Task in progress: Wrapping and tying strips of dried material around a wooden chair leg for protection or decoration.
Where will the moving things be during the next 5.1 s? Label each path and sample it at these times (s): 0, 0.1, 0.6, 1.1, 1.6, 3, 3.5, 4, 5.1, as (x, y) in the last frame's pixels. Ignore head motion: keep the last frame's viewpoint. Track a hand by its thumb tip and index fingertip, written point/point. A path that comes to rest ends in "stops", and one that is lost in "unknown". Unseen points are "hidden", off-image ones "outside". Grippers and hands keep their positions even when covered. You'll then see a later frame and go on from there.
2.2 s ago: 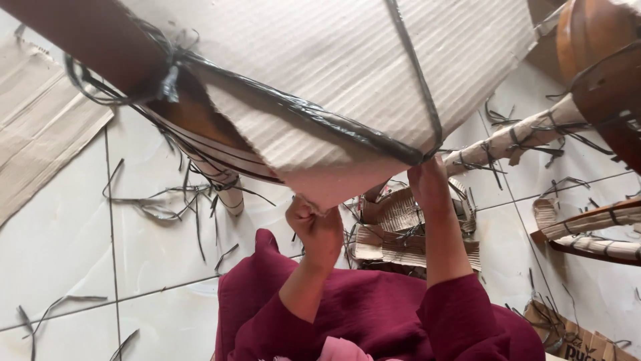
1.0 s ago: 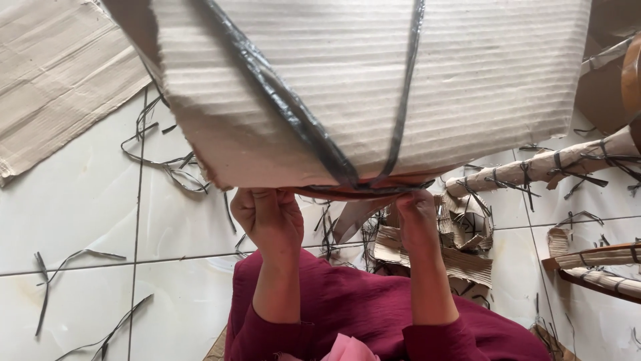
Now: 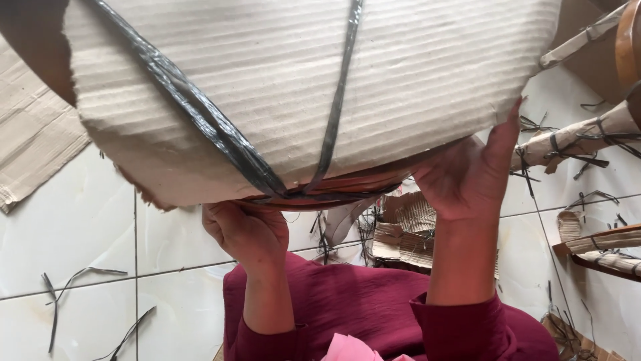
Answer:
wooden chair with cardboard-covered seat: (295, 120) (303, 119) (327, 111) (334, 106) (348, 115) (345, 103) (332, 112) (355, 101) (396, 142)
left hand: (213, 192)/(230, 182) (212, 191)/(231, 185) (197, 169)/(226, 167) (195, 138)/(231, 154) (193, 131)/(239, 129) (359, 189)/(332, 168) (353, 187)/(341, 182) (364, 182)/(348, 161) (375, 295)/(362, 277)
right hand: (514, 110)/(439, 89) (510, 112)/(444, 89) (520, 147)/(469, 93) (533, 156)/(482, 97) (540, 150)/(490, 90) (500, 157)/(460, 113) (506, 167)/(470, 118) (531, 174)/(476, 118) (383, 237)/(386, 228)

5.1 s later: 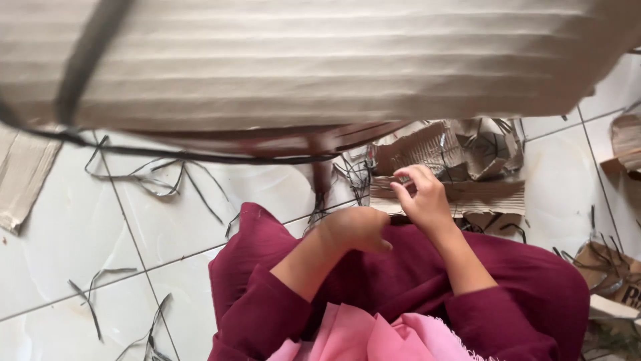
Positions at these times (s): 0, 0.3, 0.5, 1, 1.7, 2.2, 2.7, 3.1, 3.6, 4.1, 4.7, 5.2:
corrugated cardboard strip: (456, 197) (456, 197) (450, 196) (416, 204) (409, 197) (413, 198) (402, 204) (413, 209) (376, 146) (365, 134) (364, 137) (359, 138)
black raffia scrap: hidden hidden hidden (421, 185) (437, 192) (451, 178) hidden hidden hidden hidden hidden hidden
left hand: (389, 249)/(375, 232) (363, 212)/(360, 196) (364, 209)/(364, 188) (383, 193)/(379, 145) (373, 184)/(387, 161) (371, 182)/(389, 157) (384, 210)/(392, 199) (363, 217)/(343, 160) (342, 168)/(324, 167) (349, 145)/(319, 123) (352, 139)/(331, 141) (347, 136)/(333, 152)
right hand: (392, 187)/(395, 177) (396, 199)/(395, 169) (395, 193)/(395, 174) (414, 155)/(413, 156) (437, 186)/(443, 192) (468, 143)/(456, 154) (413, 208)/(432, 161) (397, 214)/(403, 188) (366, 160)/(374, 160) (365, 151)/(383, 156) (430, 167)/(452, 127) (389, 188)/(394, 176)

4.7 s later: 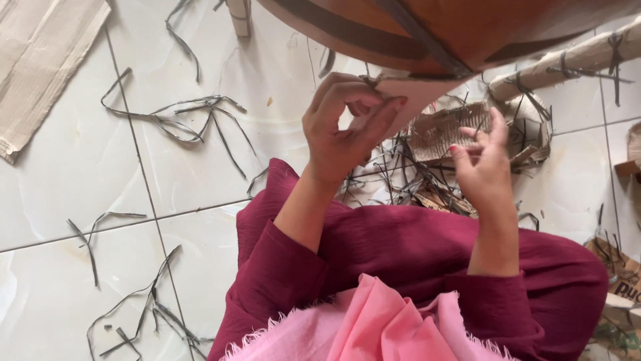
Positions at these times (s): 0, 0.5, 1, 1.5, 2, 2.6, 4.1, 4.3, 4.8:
corrugated cardboard strip: (401, 105) (408, 103) (411, 110) (408, 107) (409, 105) (407, 106) (407, 86) (398, 88) (407, 92)
black raffia tying strip: hidden hidden hidden hidden (412, 175) (449, 96) (366, 78) (373, 84) (420, 103)
left hand: (400, 100)/(377, 98) (396, 95)/(379, 112) (396, 97)/(380, 112) (396, 94)/(379, 110) (397, 92)/(380, 109) (400, 103)/(370, 99) (395, 132)/(392, 130) (405, 131)/(415, 124) (423, 131)/(442, 116)
right hand: (457, 148)/(488, 108) (401, 169)/(408, 157) (433, 135)/(433, 135) (422, 157)/(428, 143) (414, 160)/(412, 160) (458, 85)/(455, 85) (403, 96)/(467, 64) (424, 90)/(485, 90) (434, 136)/(468, 134)

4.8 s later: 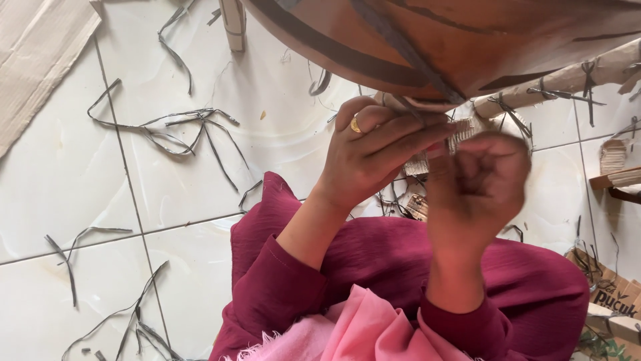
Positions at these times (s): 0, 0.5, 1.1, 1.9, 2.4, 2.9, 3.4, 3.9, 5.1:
corrugated cardboard strip: (416, 105) (413, 106) (416, 106) (412, 109) (411, 107) (403, 105) stops
black raffia tying strip: (426, 116) (454, 120) (438, 134) (444, 136) (417, 130) (437, 130) (413, 128) (409, 132) (420, 122)
left hand: (427, 143)/(447, 129) (437, 148)/(449, 140) (422, 147)/(429, 138) (429, 146)/(433, 128) (427, 141)/(424, 125) (428, 131)/(435, 114) (391, 120)/(383, 118) (418, 176)/(410, 189) (407, 162)/(404, 166)
right hand: (438, 148)/(472, 146) (467, 166)/(495, 151) (454, 145)/(473, 141) (426, 164)/(435, 158) (429, 145)/(442, 147) (435, 128)/(432, 137) (433, 140)/(428, 135) (431, 146)/(426, 134) (453, 116)/(467, 117)

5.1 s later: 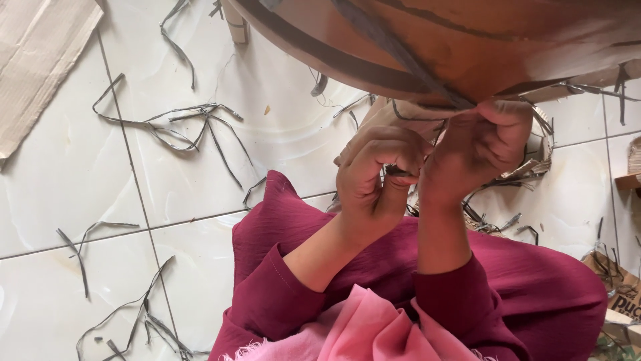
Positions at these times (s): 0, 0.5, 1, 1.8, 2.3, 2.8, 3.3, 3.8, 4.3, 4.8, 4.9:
black raffia tying strip: (431, 122) (458, 125) (445, 127) (461, 122) (468, 131) (456, 123) (451, 129) (450, 123) (452, 119) (447, 121) (445, 122)
left hand: (414, 165)/(411, 170) (429, 132)/(447, 119) (432, 124)/(433, 129) (439, 133)/(450, 131) (437, 134)/(448, 127) (438, 138)/(454, 126) (437, 143)/(452, 126) (426, 148)/(452, 122) (424, 146)/(414, 101) (433, 133)/(422, 111) (431, 134)/(418, 111)
right hand: (467, 115)/(481, 116) (456, 104)/(470, 102) (476, 121)/(496, 132) (480, 121)/(510, 130) (459, 144)/(485, 141) (466, 141)/(469, 135) (452, 138)/(466, 134) (442, 146)/(449, 137) (463, 131)/(452, 125) (459, 137)/(451, 133) (452, 138)/(446, 136)

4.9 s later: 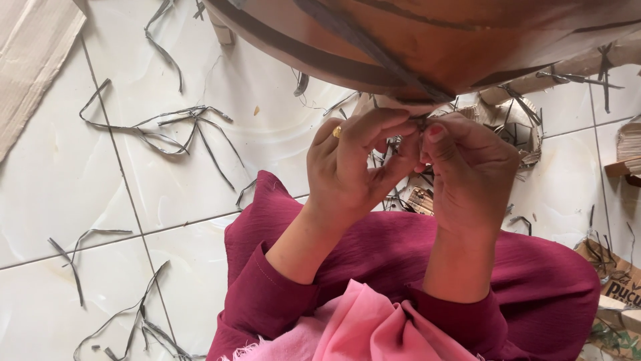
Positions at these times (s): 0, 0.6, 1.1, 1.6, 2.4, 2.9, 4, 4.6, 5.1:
black raffia tying strip: (422, 119) (425, 116) (414, 136) stops
black raffia scrap: hidden hidden hidden hidden (434, 185) (425, 182) (458, 174) (443, 177) (443, 177)
left hand: (412, 131)/(393, 110) (396, 122)/(376, 147) (366, 127)/(356, 130) (446, 231)/(449, 227) (408, 204)/(426, 188) (394, 207)/(394, 171) (433, 169)/(441, 173) (414, 173)/(414, 146) (413, 263)/(411, 258)
right hand: (431, 134)/(426, 133) (446, 110)/(453, 117) (465, 146)/(484, 115) (439, 225)/(436, 214) (441, 190)/(440, 183) (432, 193)/(433, 180) (481, 150)/(483, 151) (479, 155)/(494, 138) (469, 154)/(487, 143)

